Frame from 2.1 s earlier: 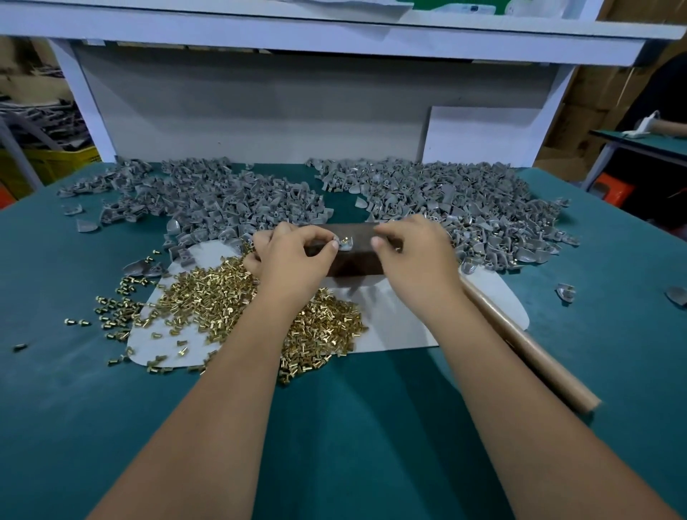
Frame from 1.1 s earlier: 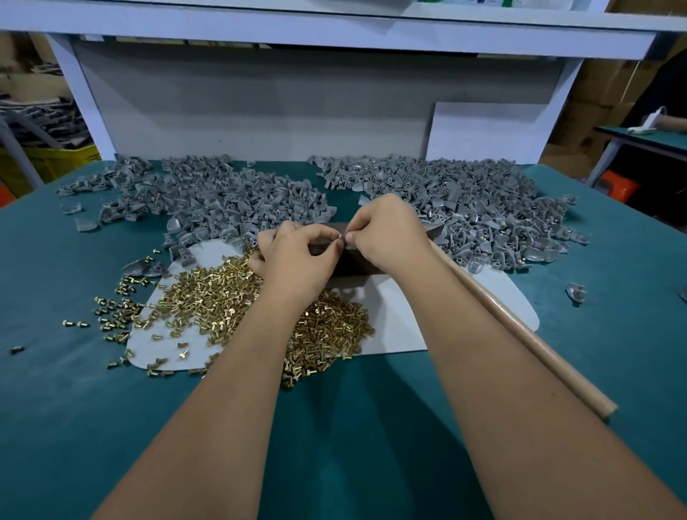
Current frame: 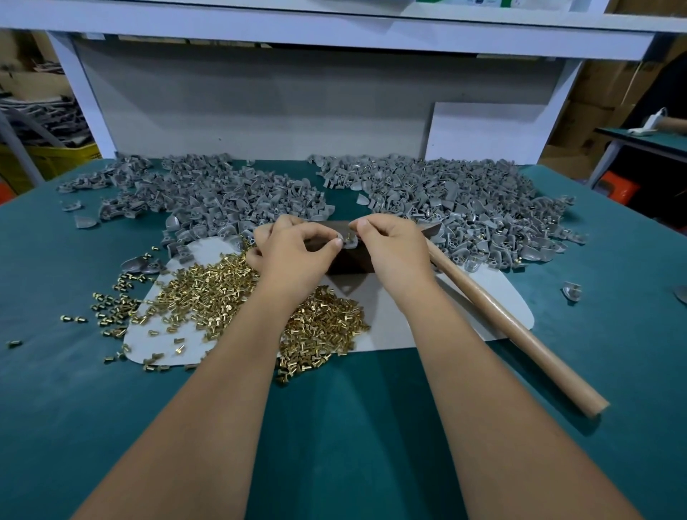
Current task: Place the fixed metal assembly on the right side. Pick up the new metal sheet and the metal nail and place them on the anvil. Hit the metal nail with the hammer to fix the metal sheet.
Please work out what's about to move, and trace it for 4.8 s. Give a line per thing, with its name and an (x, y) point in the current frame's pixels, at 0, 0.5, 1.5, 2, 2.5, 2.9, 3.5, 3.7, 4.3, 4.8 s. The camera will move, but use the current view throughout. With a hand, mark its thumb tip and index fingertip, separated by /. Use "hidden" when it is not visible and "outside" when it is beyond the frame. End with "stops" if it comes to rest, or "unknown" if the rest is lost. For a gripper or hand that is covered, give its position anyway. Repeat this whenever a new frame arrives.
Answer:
hammer with wooden handle: (497, 312) (497, 312) (453, 239) (454, 255) (458, 235) (469, 234) (500, 300) stops
right hand: (361, 217)/(347, 226) (400, 223)/(386, 220) (425, 226)/(417, 173) (413, 237)/(391, 189) (423, 216)/(408, 159) (446, 212)/(443, 185) (379, 216)/(371, 212) (345, 230)/(339, 230) (352, 230)/(347, 233) (352, 227)/(345, 232)

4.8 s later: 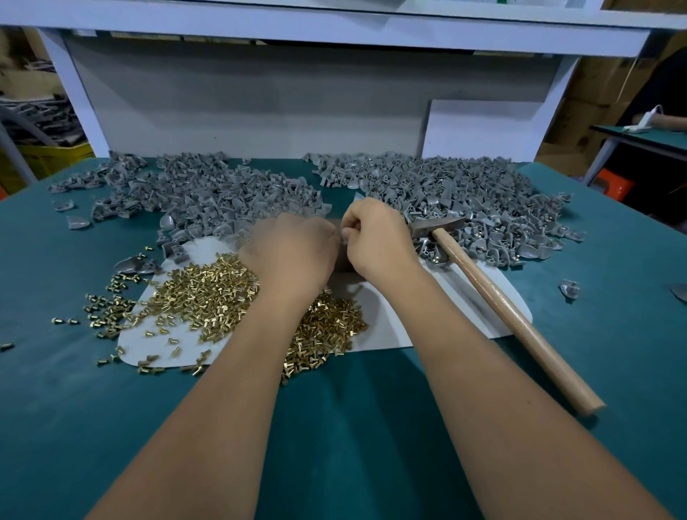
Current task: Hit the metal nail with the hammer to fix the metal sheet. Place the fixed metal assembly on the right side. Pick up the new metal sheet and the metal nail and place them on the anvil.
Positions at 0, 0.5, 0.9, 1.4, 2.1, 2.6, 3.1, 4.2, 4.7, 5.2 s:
small grey metal sheet: (343, 235) (345, 234) (342, 237) (342, 237) (346, 237) (346, 238) (309, 214) (337, 237) stops
left hand: (335, 231)/(337, 233) (336, 228)/(337, 234) (338, 229)/(338, 232) (336, 228)/(338, 231) (336, 228)/(335, 234) (336, 229)/(337, 235) (307, 209)/(312, 207) (327, 229)/(329, 222) (332, 229)/(334, 230) (334, 228)/(334, 229)
right hand: (349, 226)/(342, 231) (357, 221)/(344, 223) (344, 228)/(340, 233) (344, 226)/(341, 232) (429, 216)/(419, 233) (474, 254)/(459, 253) (347, 271)/(346, 265) (351, 259)/(354, 259) (375, 218)/(368, 213) (343, 223)/(339, 221)

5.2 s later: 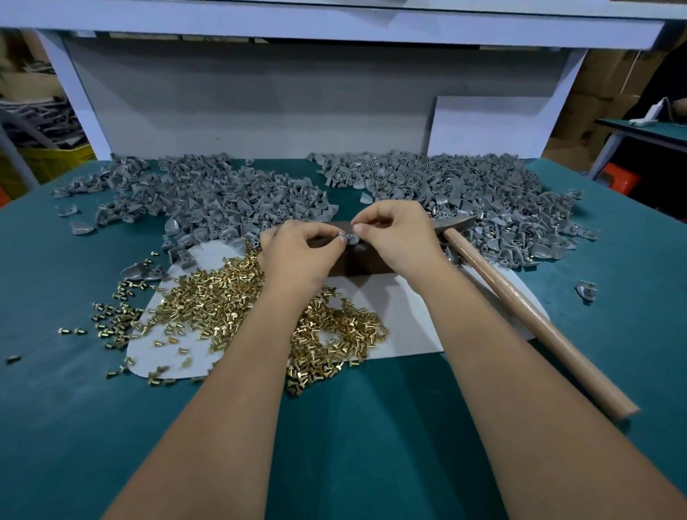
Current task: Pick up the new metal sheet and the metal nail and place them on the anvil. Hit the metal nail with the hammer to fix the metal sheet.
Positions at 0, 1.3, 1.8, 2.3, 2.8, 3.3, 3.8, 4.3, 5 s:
hammer with wooden handle: (517, 302) (517, 302) (517, 302) (517, 302) (517, 302) (517, 302) (516, 295) (486, 250) (478, 256)
right hand: (353, 226)/(349, 224) (351, 233)/(343, 236) (352, 229)/(347, 233) (369, 215)/(352, 217) (349, 227)/(344, 231) (352, 229)/(347, 231) (473, 263)/(486, 273) (447, 228)/(444, 211) (427, 234)/(404, 193)

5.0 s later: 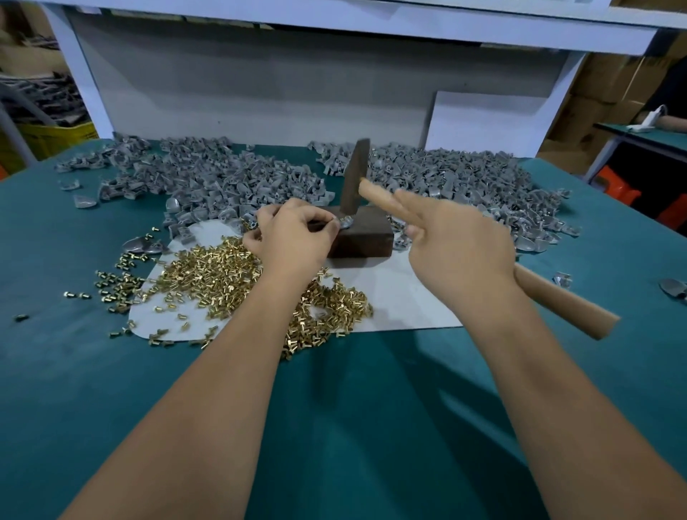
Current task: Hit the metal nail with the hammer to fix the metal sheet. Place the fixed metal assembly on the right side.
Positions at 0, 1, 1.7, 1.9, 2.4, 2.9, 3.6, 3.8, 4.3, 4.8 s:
hammer with wooden handle: (456, 238) (450, 243) (442, 261) (450, 236) (447, 259) (493, 277) (490, 295) stops
small grey metal sheet: (346, 222) (345, 222) (344, 222) (346, 220) (345, 221) (347, 221) (366, 226) (377, 220) hidden hidden
left hand: (340, 217)/(339, 223) (339, 216)/(339, 221) (340, 218)/(340, 220) (338, 218)/(337, 218) (339, 215)/(339, 220) (337, 215)/(340, 222) (360, 221)/(362, 219) (355, 221)/(362, 216) (340, 218)/(353, 215) (247, 249)/(254, 225)
right hand: (414, 219)/(395, 180) (422, 227)/(410, 171) (409, 242)/(394, 184) (425, 230)/(419, 166) (417, 238)/(403, 184) (464, 254)/(465, 243) (365, 229)/(366, 211) (376, 223)/(376, 216) (390, 207)/(401, 174) (305, 248)/(295, 236)

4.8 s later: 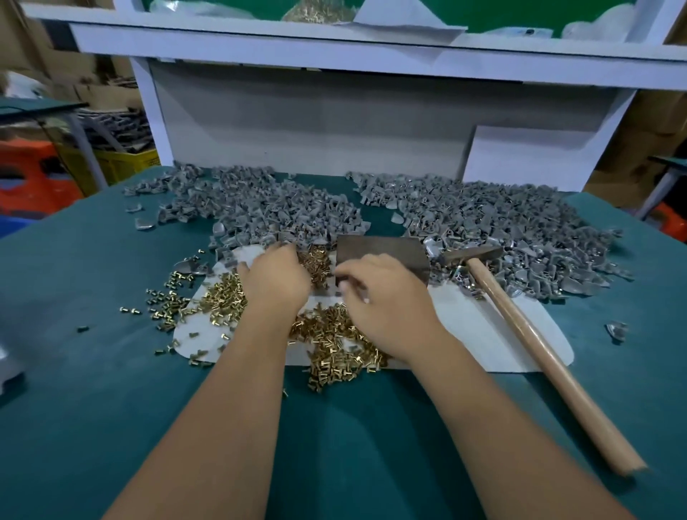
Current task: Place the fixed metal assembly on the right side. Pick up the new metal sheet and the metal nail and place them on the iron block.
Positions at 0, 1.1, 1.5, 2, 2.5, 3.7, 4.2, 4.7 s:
small grey metal sheet: hidden (303, 233) (351, 240) (362, 248) (374, 253) stops
left hand: (285, 275)/(293, 251) (298, 234)/(299, 221) (345, 246)/(356, 233) (343, 233)/(351, 222) (365, 249)/(371, 231) (367, 246)/(372, 246) stops
right hand: (342, 279)/(332, 266) (307, 320)/(308, 324) (373, 264)/(367, 263) (399, 254)/(393, 253) (393, 254)/(386, 250) (380, 240)/(378, 245) (400, 230)/(384, 233) (377, 244)/(372, 248)

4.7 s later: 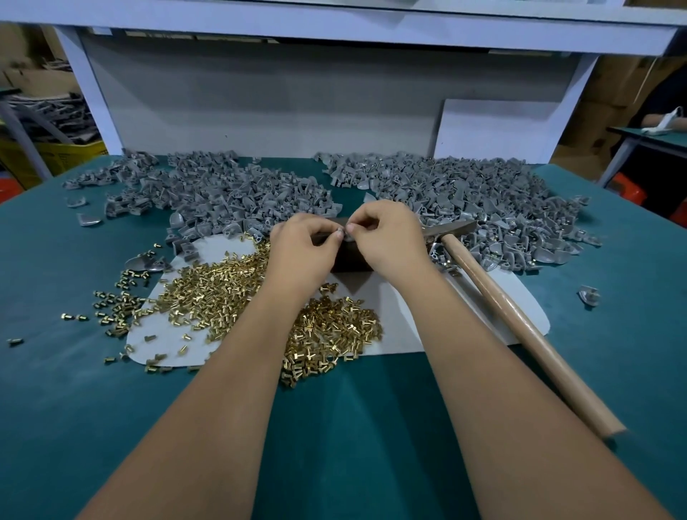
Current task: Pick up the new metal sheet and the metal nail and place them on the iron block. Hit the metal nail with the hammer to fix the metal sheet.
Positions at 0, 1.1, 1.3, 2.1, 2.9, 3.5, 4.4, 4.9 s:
hammer with wooden handle: (512, 313) (512, 313) (512, 313) (512, 313) (512, 309) (508, 298) (466, 258) (465, 250)
right hand: (348, 225)/(343, 230) (367, 212)/(353, 216) (370, 212)/(355, 215) (347, 226)/(341, 229) (468, 235)/(481, 246) (471, 267)/(490, 256) (424, 225)/(422, 194) (420, 227)/(408, 180)

